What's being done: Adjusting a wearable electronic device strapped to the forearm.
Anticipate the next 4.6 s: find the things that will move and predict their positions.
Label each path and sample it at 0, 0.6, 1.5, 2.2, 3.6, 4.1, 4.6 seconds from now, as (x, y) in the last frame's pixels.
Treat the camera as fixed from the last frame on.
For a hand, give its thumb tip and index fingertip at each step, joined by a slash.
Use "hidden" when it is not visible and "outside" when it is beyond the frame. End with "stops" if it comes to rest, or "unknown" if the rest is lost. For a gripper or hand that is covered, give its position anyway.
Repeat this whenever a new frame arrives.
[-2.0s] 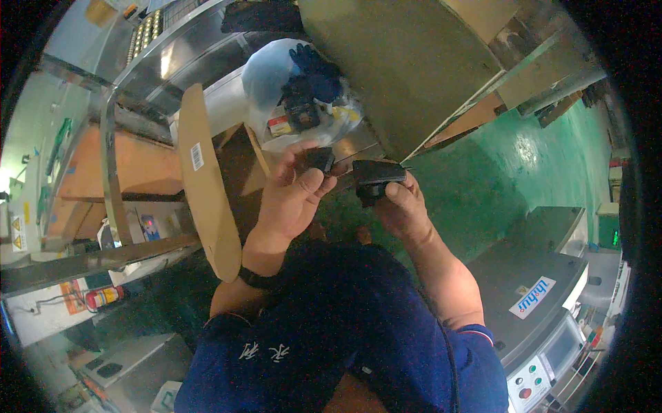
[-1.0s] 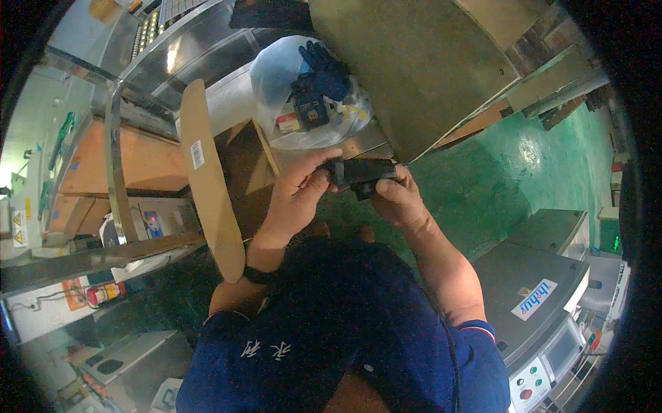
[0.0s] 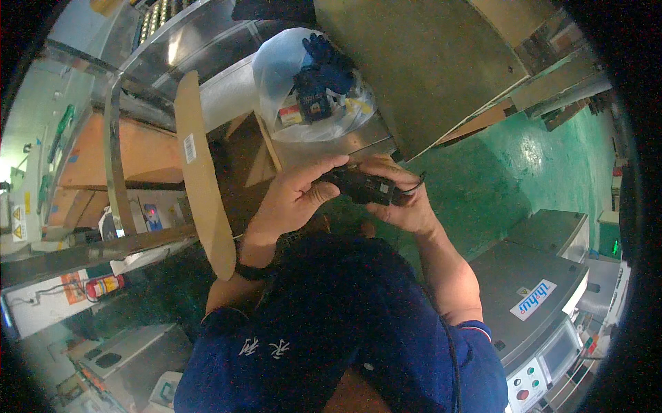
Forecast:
black electronic device with thin cable: (370, 189) (369, 183) (377, 170) (372, 171) (360, 191) (359, 188) (362, 181)
small black plastic attachment: (334, 177) (328, 168) (309, 159) (306, 160) (321, 176) (330, 174) (334, 172)
left hand: (339, 191)/(341, 155) (327, 173)/(337, 150) (287, 156)/(309, 135) (281, 155)/(316, 139) (305, 157)/(327, 159) (331, 189)/(340, 166) (339, 187)/(343, 157)
right hand: (369, 210)/(362, 170) (370, 209)/(365, 167) (379, 200)/(371, 156) (372, 200)/(365, 156) (362, 217)/(354, 173) (360, 215)/(353, 172) (364, 206)/(357, 165)

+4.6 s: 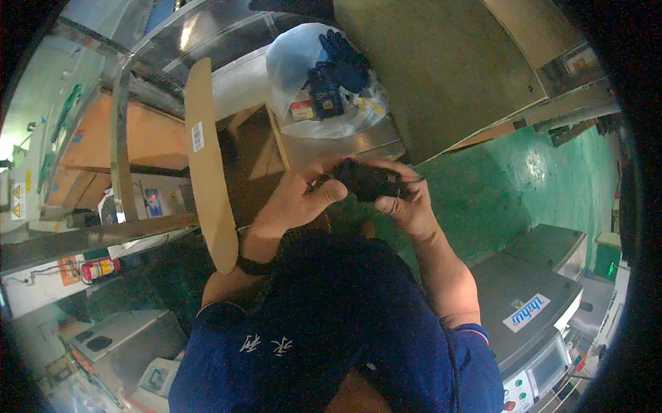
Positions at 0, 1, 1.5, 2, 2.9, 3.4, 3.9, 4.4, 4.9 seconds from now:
black electronic device with thin cable: (373, 182) (358, 165) (357, 169) (376, 179) (372, 150) (285, 146) (273, 159) (267, 165) (267, 165)
cardboard box lid with barcode: (209, 165) (209, 165) (209, 165) (204, 167) (180, 175) (198, 172) (173, 185) (175, 186) (182, 183)
left hand: (350, 186)/(356, 156) (338, 168)/(343, 135) (339, 174)/(345, 137) (305, 148)/(323, 133) (219, 165)/(230, 155) (210, 222)/(220, 212) (187, 234)/(199, 229) (186, 238)/(201, 227) (195, 243)/(210, 234)
right hand: (373, 207)/(369, 166) (376, 166)/(360, 150) (368, 175)/(357, 158) (408, 169)/(369, 156) (397, 140)/(369, 133) (292, 131)/(283, 135) (264, 155)/(274, 156) (296, 169)/(300, 170) (405, 223)/(404, 226)

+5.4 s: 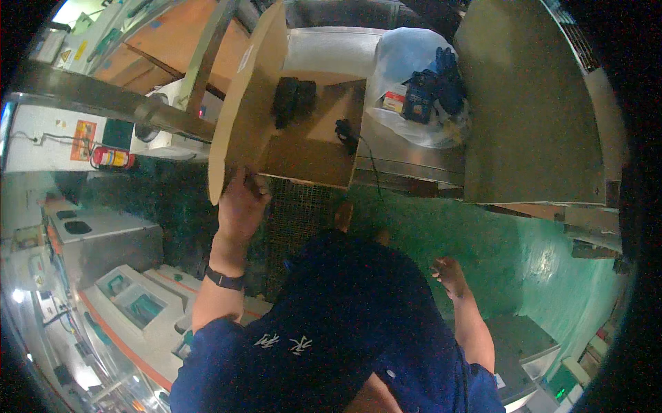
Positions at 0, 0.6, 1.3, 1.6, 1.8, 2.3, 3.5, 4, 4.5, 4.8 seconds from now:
cardboard box lid with barcode: (245, 106) (326, 118) stops
black wearable device with arm strap: hidden (272, 212) (358, 132) (379, 128) (386, 127) (394, 139) (383, 140) (386, 153) (374, 146) (372, 140)
left hand: (235, 167)/(249, 168) (430, 238)/(423, 223) (504, 124)/(498, 127) (513, 140)/(507, 141) (513, 141)/(509, 142) (504, 133)/(496, 128) (494, 150)/(483, 144) (487, 181)/(492, 170) (484, 161)/(475, 153) (487, 160)/(479, 153)
right hand: (436, 262)/(434, 263) (447, 226)/(446, 217) (397, 226)/(417, 207) (415, 221)/(428, 208) (424, 221)/(430, 214) (436, 221)/(447, 223) (440, 220)/(440, 213) (476, 206)/(475, 200) (421, 242)/(424, 228) (416, 219)/(429, 198)

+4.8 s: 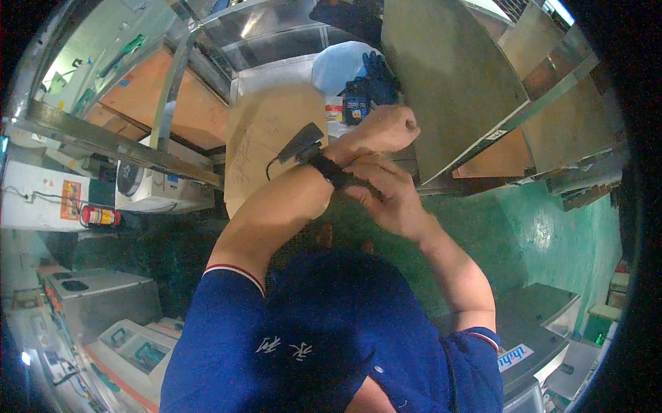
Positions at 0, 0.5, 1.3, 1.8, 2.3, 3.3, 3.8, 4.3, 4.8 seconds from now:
black wearable device with arm strap: (301, 142) (300, 137) (300, 138) (315, 138) (306, 140) (294, 160) (318, 146) (300, 145) (283, 139)
left hand: (418, 131)/(411, 129) (396, 111)/(387, 110) (389, 111)/(378, 108) (381, 128)/(375, 126) (388, 148)/(384, 147) (372, 143)/(369, 146) (360, 159)/(360, 145) (370, 144)/(372, 141) (352, 141)/(358, 140)
right hand: (350, 193)/(353, 169) (334, 179)/(344, 160) (332, 176)/(338, 171) (342, 154)/(346, 140) (342, 171)/(347, 156) (328, 182)/(330, 183) (345, 158)/(343, 151) (351, 142)/(349, 138) (335, 154)/(327, 144)

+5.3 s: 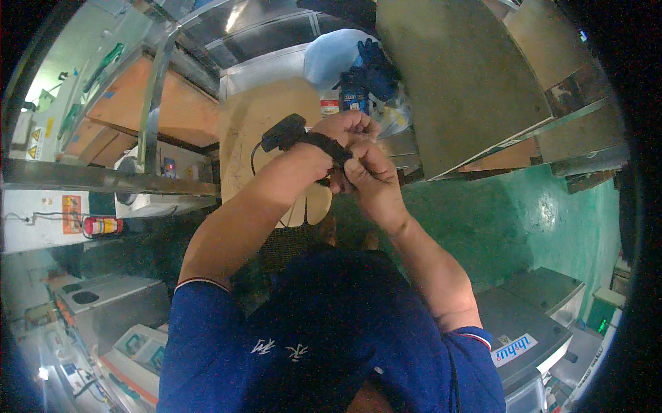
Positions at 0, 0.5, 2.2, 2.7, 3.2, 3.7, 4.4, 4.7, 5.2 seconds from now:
black wearable device with arm strap: (284, 133) (285, 159) (309, 160) (291, 164) (326, 128) (340, 112) (338, 128) (330, 137) (342, 160)
left hand: (369, 138)/(374, 132) (361, 144)/(361, 130) (342, 191)/(343, 188) (326, 190)/(337, 187) (342, 173)/(345, 161) (349, 161)/(363, 160) (322, 164)/(317, 157) (338, 160)/(337, 149) (330, 158)/(330, 156)
right hand: (346, 162)/(343, 163) (347, 157)/(346, 159) (333, 173)/(333, 172) (335, 148)/(338, 154) (353, 132)/(353, 138) (368, 111)/(365, 117) (358, 153)/(354, 136) (348, 163)/(345, 143) (347, 174)/(340, 158)

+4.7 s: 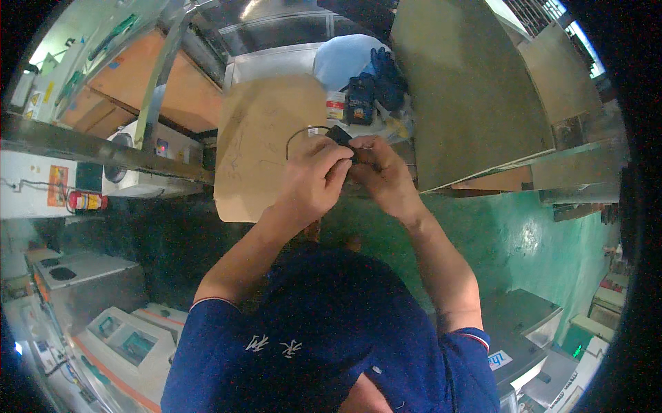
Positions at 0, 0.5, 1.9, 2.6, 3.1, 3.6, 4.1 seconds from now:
black wearable device with arm strap: (340, 138) (348, 162) (352, 146) (399, 155) (378, 196) (394, 203) (414, 209)
left hand: (347, 161)/(347, 151) (337, 158)/(338, 157) (348, 185)/(344, 170) (286, 189)/(285, 185) (371, 213)/(368, 183) (390, 221)/(397, 186) (404, 233)/(415, 193)
right hand: (354, 166)/(354, 146) (351, 176)/(346, 160) (362, 160)/(360, 145) (416, 182)/(422, 170) (406, 220)/(410, 215) (415, 217)/(429, 179) (435, 217)/(407, 178)

